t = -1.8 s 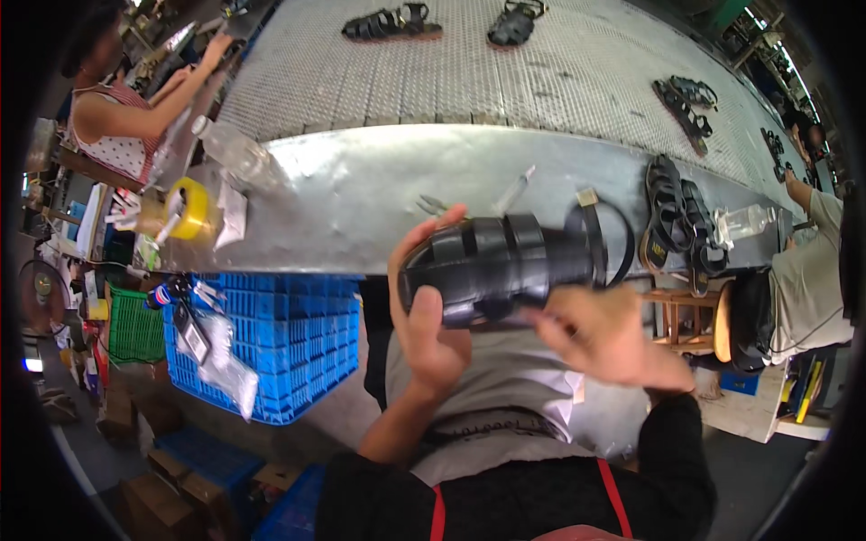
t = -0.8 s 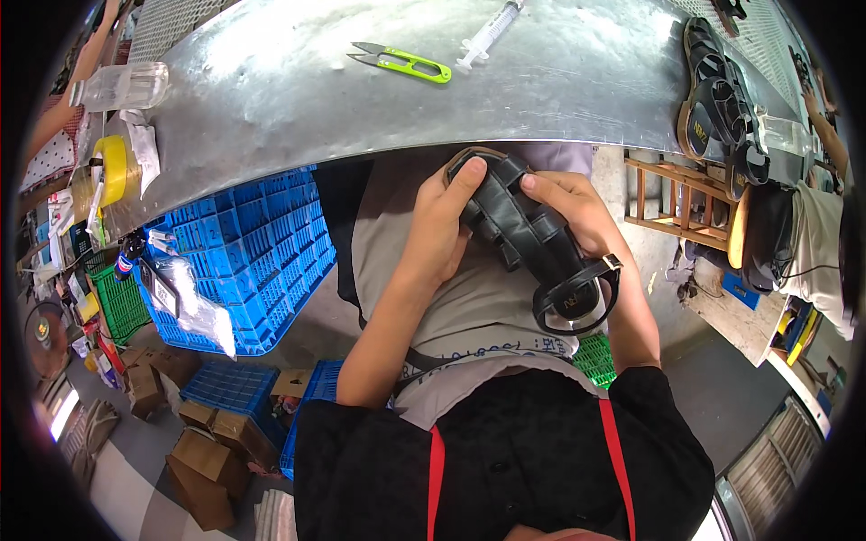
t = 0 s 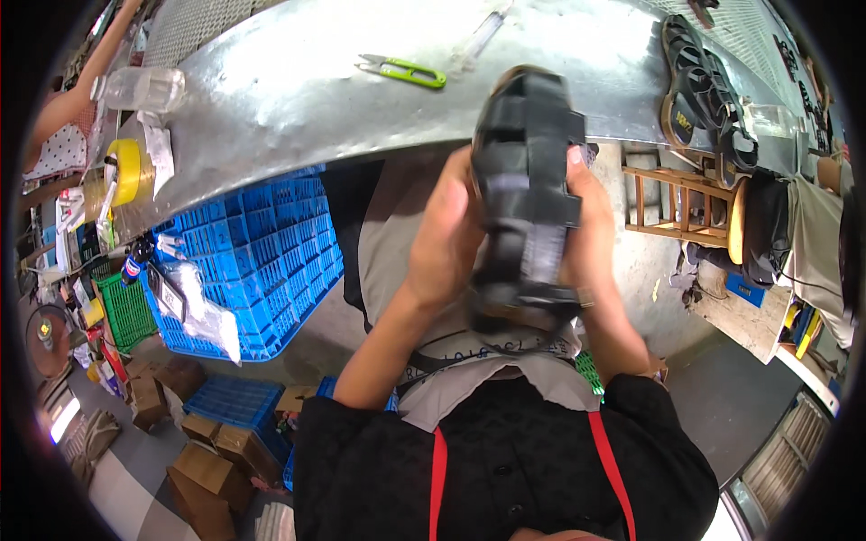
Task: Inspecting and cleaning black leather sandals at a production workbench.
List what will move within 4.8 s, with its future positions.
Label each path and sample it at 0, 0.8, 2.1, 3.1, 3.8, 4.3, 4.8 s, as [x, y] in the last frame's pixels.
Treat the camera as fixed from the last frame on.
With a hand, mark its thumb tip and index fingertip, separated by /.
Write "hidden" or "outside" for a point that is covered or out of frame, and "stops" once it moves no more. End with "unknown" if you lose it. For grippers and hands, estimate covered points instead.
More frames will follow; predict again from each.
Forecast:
black leather sandal: [525, 200] [474, 273] [450, 302] [436, 282] [444, 238] [372, 96] outside
left hand: [453, 176]/[504, 140] [472, 262]/[458, 220] [326, 281]/[378, 301] [280, 248]/[307, 243] [284, 138]/[382, 111] [304, 140]/[353, 102] [396, 117]/[389, 94]
right hand: [569, 153]/[534, 155] [527, 173]/[495, 177] [501, 167]/[474, 186] [519, 245]/[503, 225] [498, 345]/[470, 271] [430, 170]/[395, 89] outside

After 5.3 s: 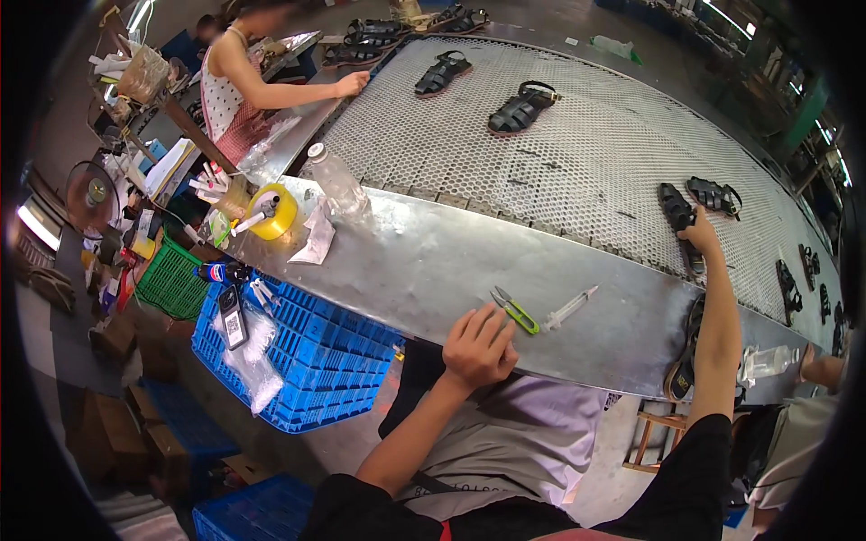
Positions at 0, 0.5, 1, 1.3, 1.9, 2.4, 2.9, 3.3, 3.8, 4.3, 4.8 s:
black leather sandal: [678, 216] [670, 235] [531, 442] [532, 438] [546, 442] [532, 418] [501, 439] [489, 438] [494, 417] [489, 416] [496, 419]
left hand: [506, 341]/[511, 324] [508, 349]/[508, 321] [533, 410]/[533, 379] [527, 397]/[535, 395] [532, 381]/[538, 388] [482, 376]/[522, 386] [479, 467]/[485, 448] [468, 454]/[475, 449] [438, 394]/[450, 399] [440, 313]/[453, 301] [479, 324]/[498, 327]
right hand: [680, 236]/[695, 211] [670, 274]/[685, 236] [547, 439]/[543, 423] [547, 419]/[540, 423] [554, 404]/[543, 414] [557, 404]/[544, 399] [546, 395]/[528, 390] [541, 390]/[525, 389] [554, 400]/[542, 387] [494, 475]/[493, 427] [485, 482]/[498, 424]

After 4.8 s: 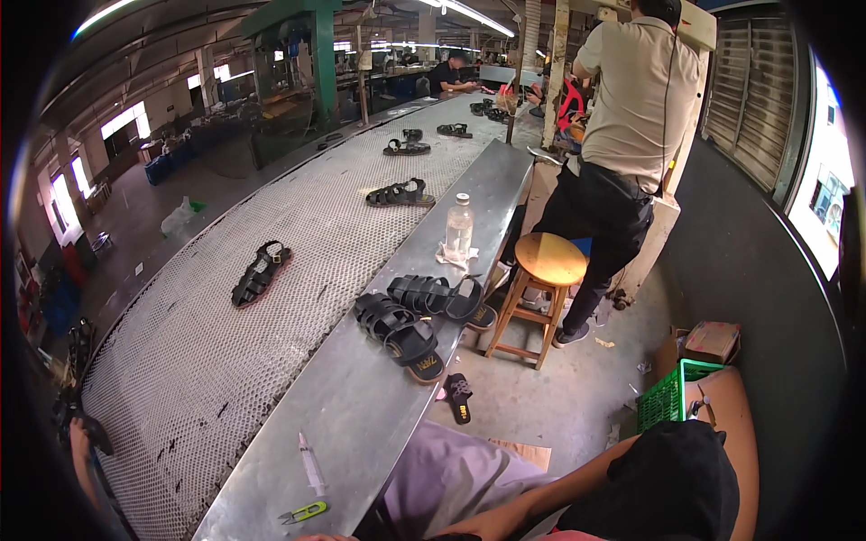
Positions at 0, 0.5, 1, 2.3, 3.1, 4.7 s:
left hand: outside/[313, 539] [289, 527]/[326, 510] [337, 531]/[368, 525] [353, 539]/[378, 526] outside/[357, 524] outside
right hand: outside outside/[459, 533] [451, 532]/outside outside outside outside

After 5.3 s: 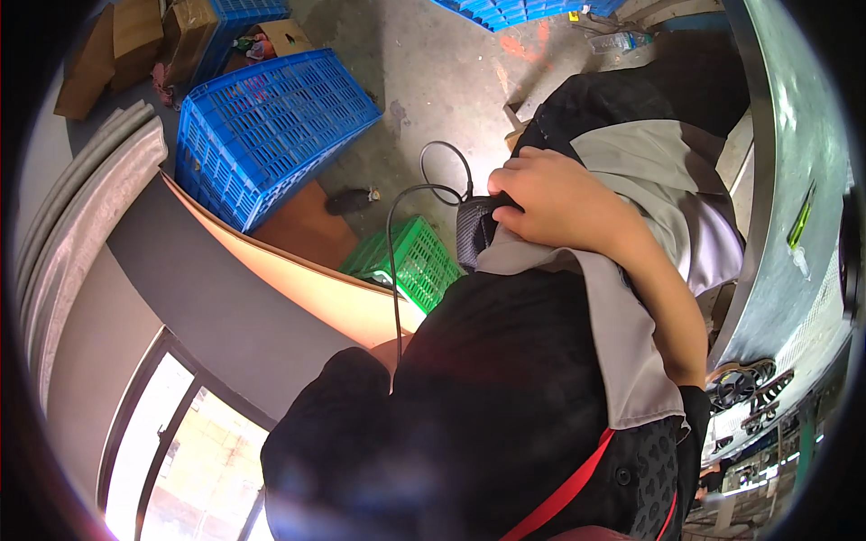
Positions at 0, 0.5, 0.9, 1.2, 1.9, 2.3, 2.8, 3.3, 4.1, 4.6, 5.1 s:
left hand: [458, 222]/[500, 231] [461, 186]/[512, 190] [465, 163]/[517, 178] [475, 151]/[530, 167] [482, 135]/[537, 154] [498, 127]/[550, 151] [606, 116]/[602, 162] [690, 183]/[642, 177] [696, 145]/[676, 125] [706, 220]/[694, 206] [791, 181]/[793, 171]
right hand: [506, 220]/[504, 197] [612, 254]/[596, 196] [633, 277]/[641, 212] [650, 287]/[660, 226] [653, 295]/[684, 251] [651, 297]/[686, 260] [645, 327]/[681, 296] [620, 347]/[651, 323] [653, 355]/[663, 343] [733, 375]/[746, 387] [775, 341]/[784, 347]

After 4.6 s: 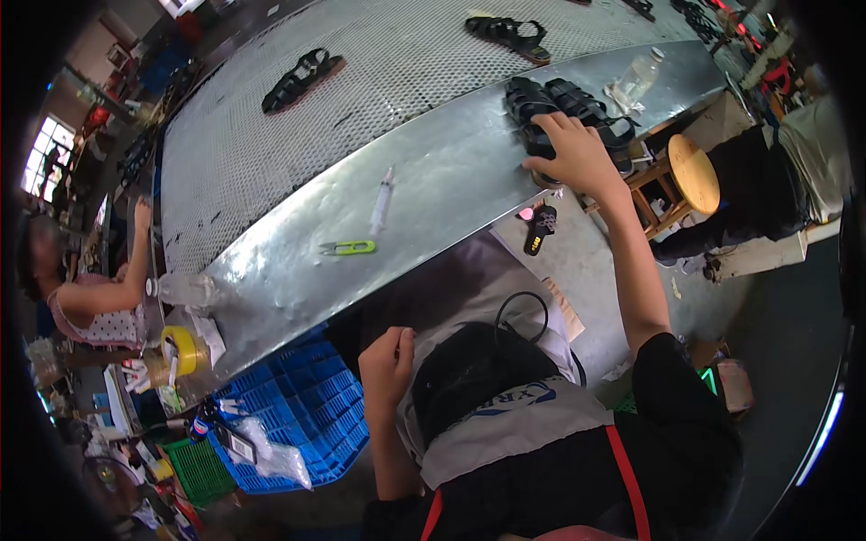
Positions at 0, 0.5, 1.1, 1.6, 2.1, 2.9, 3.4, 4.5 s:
black leather sandal: [303, 80] [303, 80] [284, 84] [266, 117] [418, 372] [429, 334] [396, 327] [365, 340]
left hand: [408, 331]/[408, 337] [333, 284]/[328, 278] [334, 270]/[323, 264] [334, 270]/[324, 267] [369, 409]/[430, 338] [388, 384]/[393, 364] [339, 334]/[345, 332] [361, 315]/[352, 281]
right hand: [543, 151]/[540, 119] [474, 135]/[470, 113] [326, 84]/[316, 64] [291, 102]/[306, 96] [477, 339]/[468, 323] [451, 270]/[447, 274] [438, 272]/[432, 287] [413, 301]/[406, 298]

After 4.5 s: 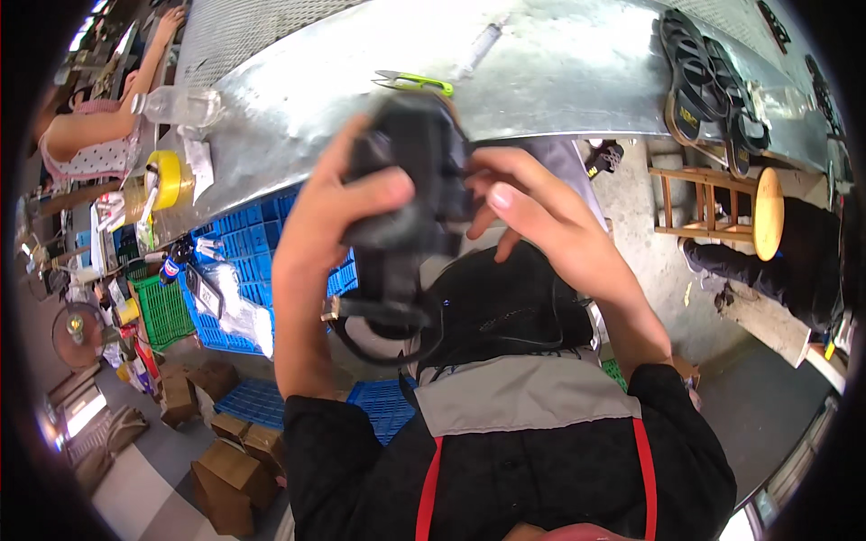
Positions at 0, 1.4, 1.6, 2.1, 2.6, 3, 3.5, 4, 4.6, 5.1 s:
black leather sandal: [403, 216] [458, 228] [447, 192] [509, 229] [534, 219] [516, 215] [548, 268] [552, 301] outside outside
left hand: [406, 176]/[402, 125] [412, 295]/[394, 273] [421, 296]/[412, 251] [429, 195]/[452, 178] [488, 159]/[508, 167] [481, 154]/[502, 170] [493, 185]/[514, 186] [498, 234]/[505, 217] [303, 131]/[341, 123] [319, 126]/[356, 132]
right hand: [495, 183]/[472, 173] [508, 155]/[498, 176] [539, 145]/[508, 133] [544, 224]/[521, 194] [533, 192]/[518, 186] [519, 192]/[504, 191] [555, 241]/[537, 221] [564, 301]/[558, 258] outside outside

